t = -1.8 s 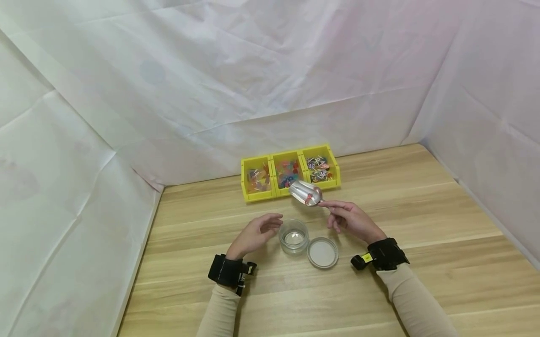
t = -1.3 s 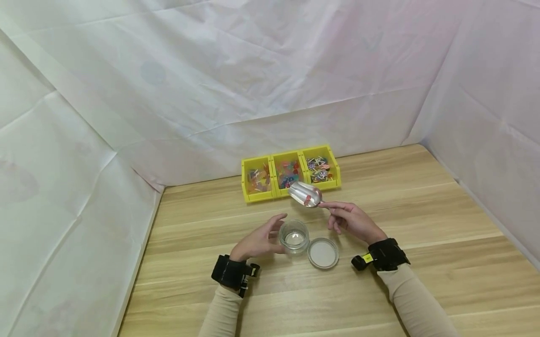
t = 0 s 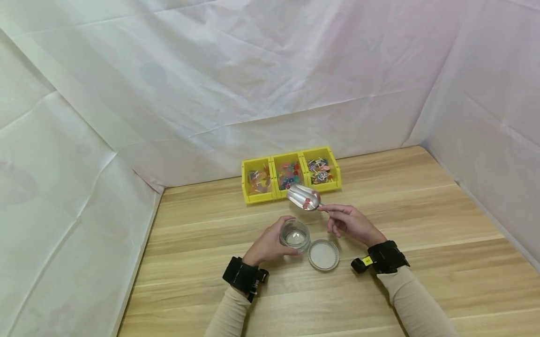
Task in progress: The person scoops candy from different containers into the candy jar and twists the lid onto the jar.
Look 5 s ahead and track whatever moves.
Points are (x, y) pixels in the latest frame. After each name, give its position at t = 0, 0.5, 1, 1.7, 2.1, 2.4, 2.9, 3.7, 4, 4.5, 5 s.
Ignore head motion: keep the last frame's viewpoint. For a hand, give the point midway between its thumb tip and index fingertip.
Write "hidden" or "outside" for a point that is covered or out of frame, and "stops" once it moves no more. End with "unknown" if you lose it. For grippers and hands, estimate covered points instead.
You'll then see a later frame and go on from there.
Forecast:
clear glass jar: (294, 237) (292, 230) (292, 227) stops
small red candy: (306, 203) (304, 204) (304, 204) (302, 204) (300, 205) (299, 206) (297, 208) (298, 210) stops
left hand: (298, 237) (296, 229) (295, 225) stops
right hand: (324, 212) (324, 213) (324, 212) (321, 214) (320, 215) (320, 217) (319, 219) (320, 221) stops

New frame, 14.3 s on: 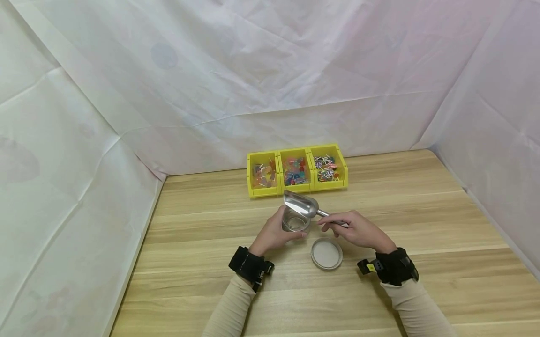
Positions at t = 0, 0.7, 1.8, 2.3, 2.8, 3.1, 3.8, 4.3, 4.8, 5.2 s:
left hand: (301, 219) (301, 219) (301, 220) (300, 219) (299, 219) (297, 218) (281, 217) (277, 215) (266, 208) (259, 204)

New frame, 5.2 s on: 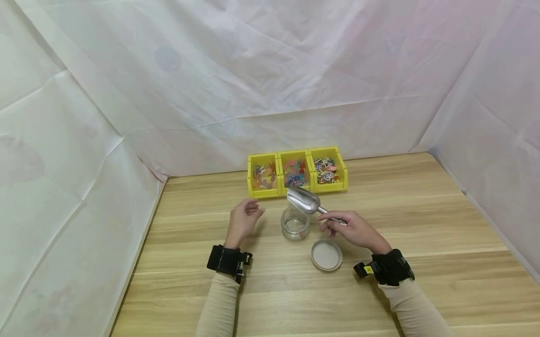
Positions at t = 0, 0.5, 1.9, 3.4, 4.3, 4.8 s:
metal scoop: (305, 200) (305, 201) (306, 199) (304, 197) (303, 194) (304, 189)
left hand: (259, 205) (256, 200) (251, 196) stops
right hand: (323, 223) (323, 223) (323, 223) (321, 222) (320, 217) (320, 213)

